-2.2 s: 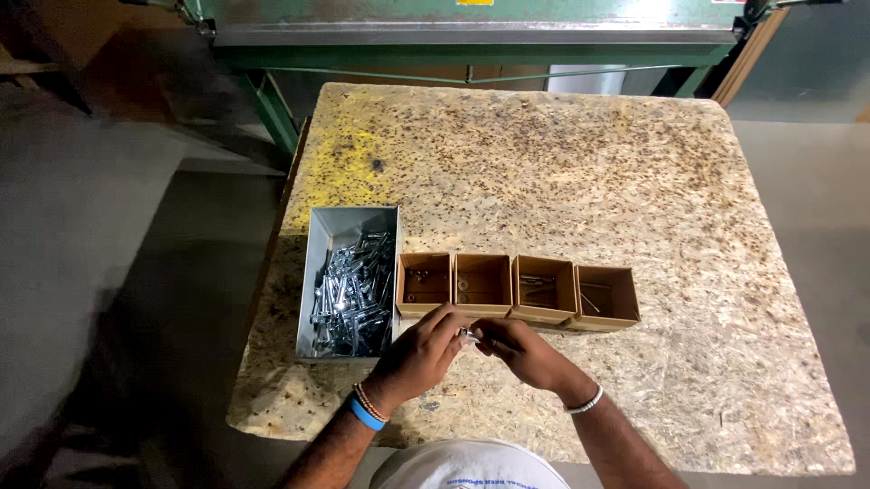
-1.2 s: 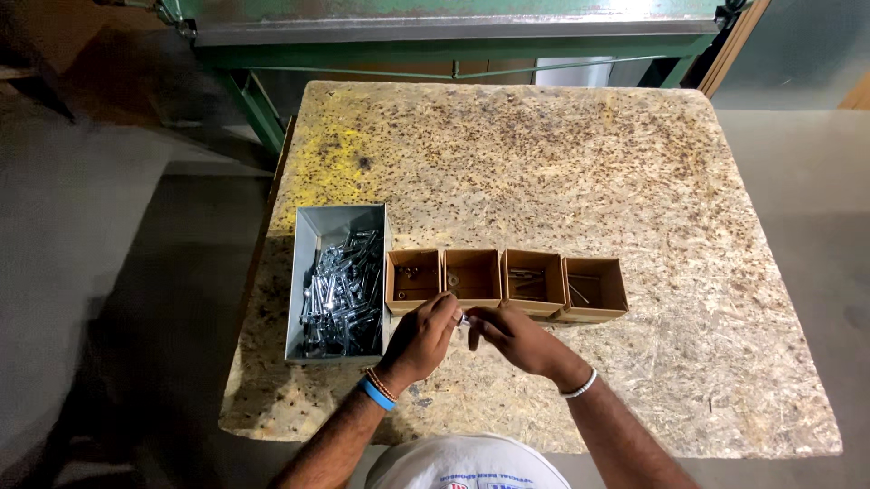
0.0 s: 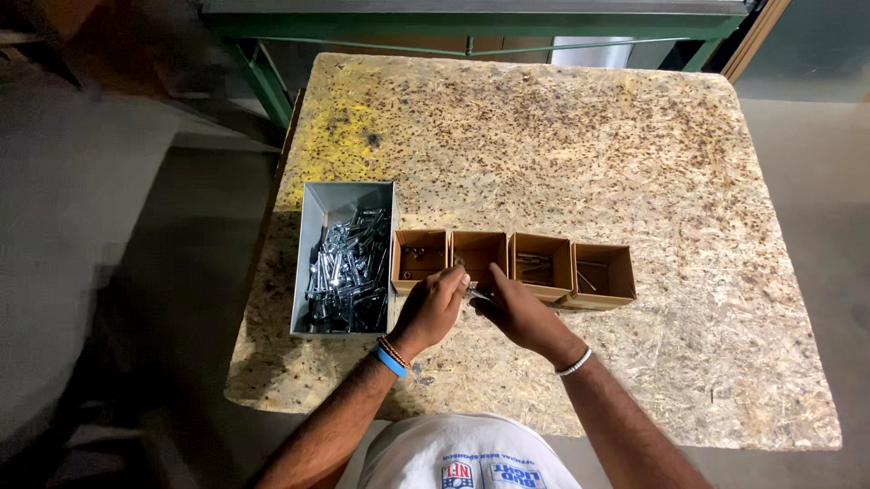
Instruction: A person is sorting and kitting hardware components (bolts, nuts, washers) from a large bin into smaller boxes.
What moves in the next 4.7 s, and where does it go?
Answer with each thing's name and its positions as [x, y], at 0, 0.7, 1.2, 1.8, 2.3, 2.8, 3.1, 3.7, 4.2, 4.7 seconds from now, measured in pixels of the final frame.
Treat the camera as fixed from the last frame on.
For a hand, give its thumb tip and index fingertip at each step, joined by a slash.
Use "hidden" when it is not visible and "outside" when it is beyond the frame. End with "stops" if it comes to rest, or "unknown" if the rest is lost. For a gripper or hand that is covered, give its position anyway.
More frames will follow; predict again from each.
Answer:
silver anchor bolt: [478, 293] [499, 268] [502, 301] [610, 264] hidden hidden hidden hidden hidden hidden
silver anchor bolt: hidden hidden hidden hidden hidden hidden hidden [384, 274] [475, 330] [487, 299]
left hand: [468, 273]/[458, 293] [433, 261]/[421, 265] [488, 298]/[486, 292] [509, 283]/[515, 276] [368, 280]/[357, 271] [368, 279]/[361, 276] [358, 273]/[359, 267] [387, 277]/[378, 280] [464, 323]/[475, 318] [472, 280]/[459, 305]
right hand: [481, 306]/[485, 273] [493, 273]/[493, 255] [498, 308]/[496, 288] [609, 273]/[611, 263] [525, 310]/[525, 286] [506, 307]/[501, 299] [515, 313]/[509, 310] [526, 339]/[517, 328] [482, 344]/[472, 335] [479, 314]/[489, 278]

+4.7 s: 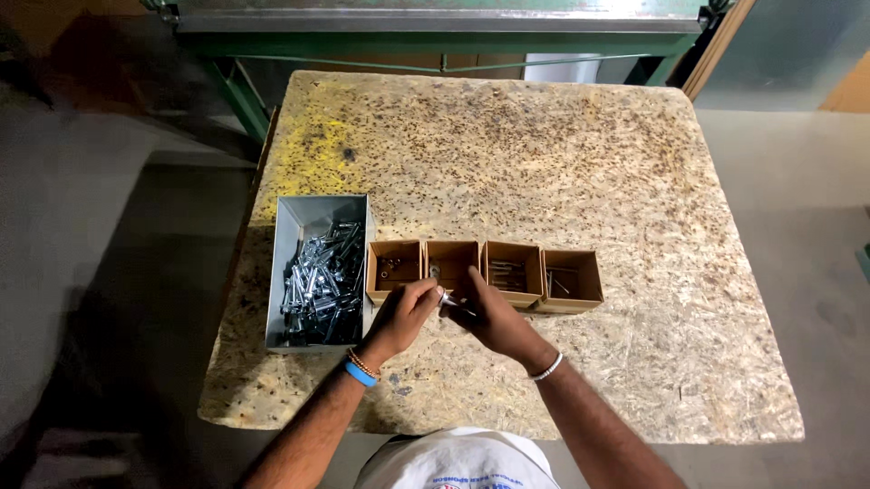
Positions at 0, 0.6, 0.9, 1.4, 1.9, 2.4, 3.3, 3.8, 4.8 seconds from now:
silver anchor bolt: [454, 303] [440, 286] [437, 279] [440, 272] [444, 271] [470, 271] [580, 270] hidden hidden
left hand: [438, 284]/[427, 310] [435, 266]/[431, 287] [432, 263]/[432, 279] [432, 256]/[419, 271] [432, 256]/[419, 269] [410, 282]/[400, 281] [480, 284]/[481, 273] [342, 278]/[336, 275] [357, 263]/[355, 267]
right hand: [446, 318]/[455, 282] [442, 297]/[442, 286] [439, 288]/[440, 274] [444, 285]/[451, 258] [444, 284]/[451, 261] [470, 281]/[475, 277] [581, 286]/[579, 278] [543, 294]/[545, 271] [496, 322]/[470, 325]

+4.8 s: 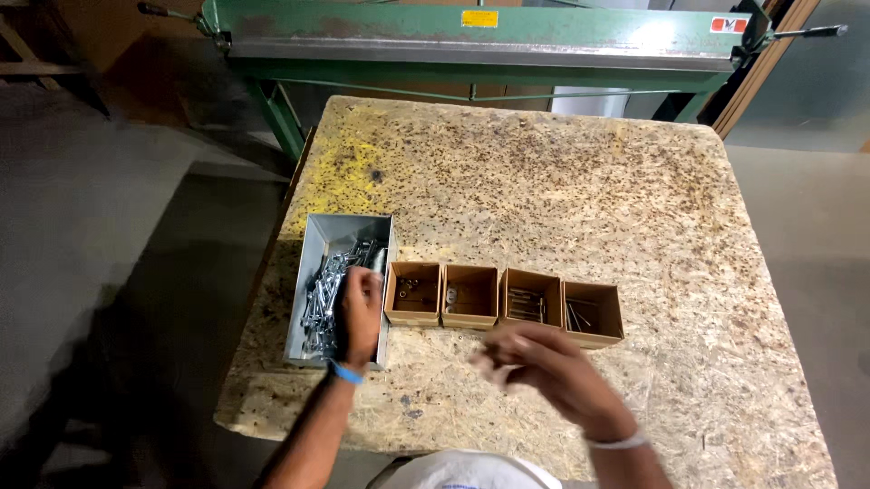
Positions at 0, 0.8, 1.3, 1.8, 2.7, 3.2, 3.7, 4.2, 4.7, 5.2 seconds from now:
silver anchor bolt: [378, 262] [467, 320] [465, 324] [463, 298] [474, 290] [481, 303] [577, 318] hidden hidden hidden
left hand: [378, 275]/[376, 279] [452, 323]/[454, 313] [450, 300]/[447, 308] [457, 277]/[446, 296] [428, 267]/[421, 285] [443, 304]/[437, 307] [505, 303]/[507, 297] [381, 296]/[384, 291] [346, 302]/[348, 303] [428, 326]/[424, 322]
right hand: [512, 344]/[487, 345] [479, 318]/[479, 321] [463, 316]/[455, 330] [458, 308]/[457, 286] [468, 305]/[482, 279] [481, 318]/[477, 307] [586, 336]/[583, 325] [620, 278]/[583, 263] [516, 323]/[474, 321] [462, 326]/[441, 316]

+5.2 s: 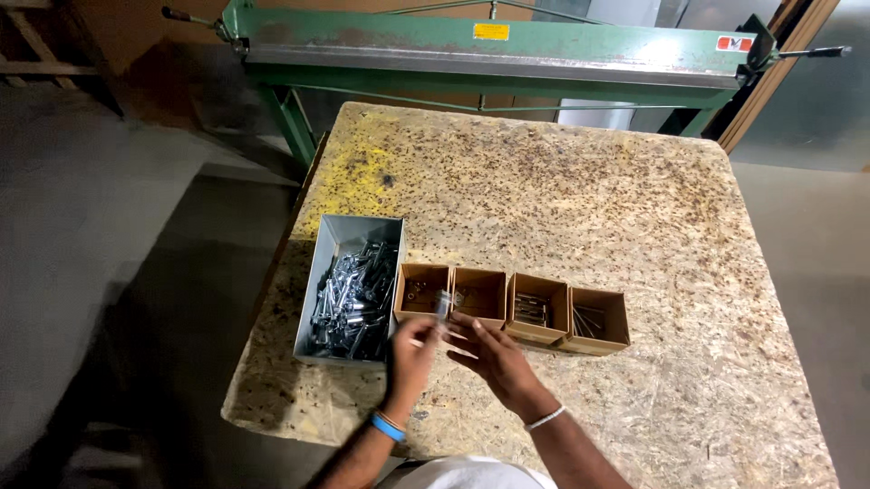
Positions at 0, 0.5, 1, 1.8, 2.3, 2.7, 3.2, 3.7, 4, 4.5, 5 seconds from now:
silver anchor bolt: [442, 308] [480, 326] [480, 321] [484, 310] [473, 293] [470, 291] [468, 297] [467, 304] [463, 301] [459, 299] [461, 294]
left hand: [440, 325]/[437, 320] [466, 322]/[473, 315] [475, 314]/[469, 323] [471, 291]/[462, 307] [468, 284]/[455, 304] [467, 277]/[453, 304] [461, 284]/[446, 312] [461, 288]/[451, 314] [457, 287]/[451, 304] [456, 288]/[446, 299] [457, 283]/[449, 295]
right hand: [474, 325]/[453, 315] [493, 333]/[480, 320] [481, 337]/[485, 305] [473, 314]/[478, 301] [473, 310]/[468, 301] [472, 314]/[469, 295] [468, 310]/[467, 297] [466, 316]/[475, 294] [463, 309]/[469, 291] [457, 306]/[464, 292] [459, 305]/[472, 288]

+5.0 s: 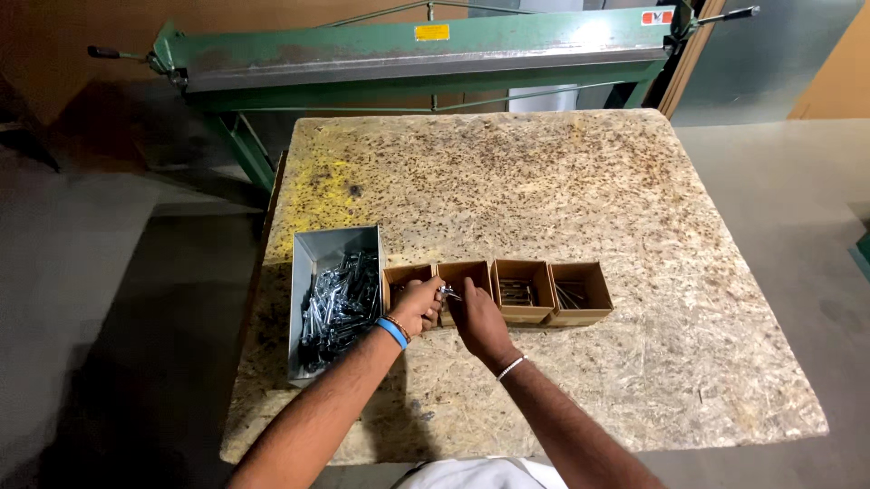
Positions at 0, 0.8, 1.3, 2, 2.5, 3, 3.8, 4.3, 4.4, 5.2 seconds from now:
silver anchor bolt: [453, 293] [494, 284] [513, 309] [589, 276] hidden hidden hidden hidden hidden hidden
silver anchor bolt: hidden hidden hidden hidden hidden [360, 294] [500, 340] [499, 336] [499, 333] [497, 327]
left hand: [447, 283]/[441, 297] [439, 280]/[427, 295] [478, 299]/[473, 301] [505, 305]/[505, 292] [369, 316]/[356, 301] [357, 305]/[356, 311] [499, 343]/[495, 330] [497, 324]/[485, 336] [497, 321]/[485, 334] [496, 308]/[483, 330]
right hand: [452, 305]/[462, 286] [489, 292]/[488, 278] [509, 318]/[500, 308] [589, 286]/[589, 278] [552, 333]/[540, 326] [542, 343]/[534, 336] [517, 346]/[498, 333] [501, 344]/[498, 343] [503, 335]/[498, 347] [496, 336]/[491, 327]

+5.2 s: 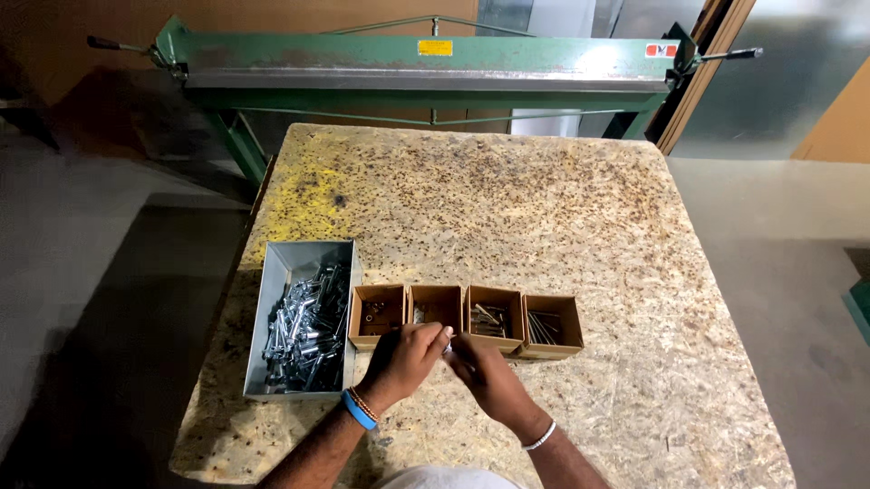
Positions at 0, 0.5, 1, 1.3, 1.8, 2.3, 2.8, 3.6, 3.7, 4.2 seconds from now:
silver anchor bolt: [450, 352] [463, 328] [456, 341] [490, 352] [551, 310] hidden hidden hidden hidden hidden
silver anchor bolt: hidden hidden hidden hidden hidden hidden [281, 315] [464, 363] [470, 369] [458, 364]
left hand: [452, 332]/[437, 353] [396, 312]/[386, 308] [427, 334]/[420, 338] [475, 339]/[472, 333] [416, 331]/[420, 331] [304, 338]/[302, 327] [306, 316]/[304, 324] [459, 370]/[460, 357] [457, 373]/[455, 369] [447, 359]/[446, 363]
right hand: [447, 361]/[444, 351] [460, 334]/[458, 324] [455, 351]/[452, 338] [489, 375]/[495, 338] [552, 316]/[556, 298] [472, 361]/[475, 332] [466, 368]/[463, 353] [470, 371]/[459, 373] [471, 375]/[465, 389] [462, 367]/[451, 360]

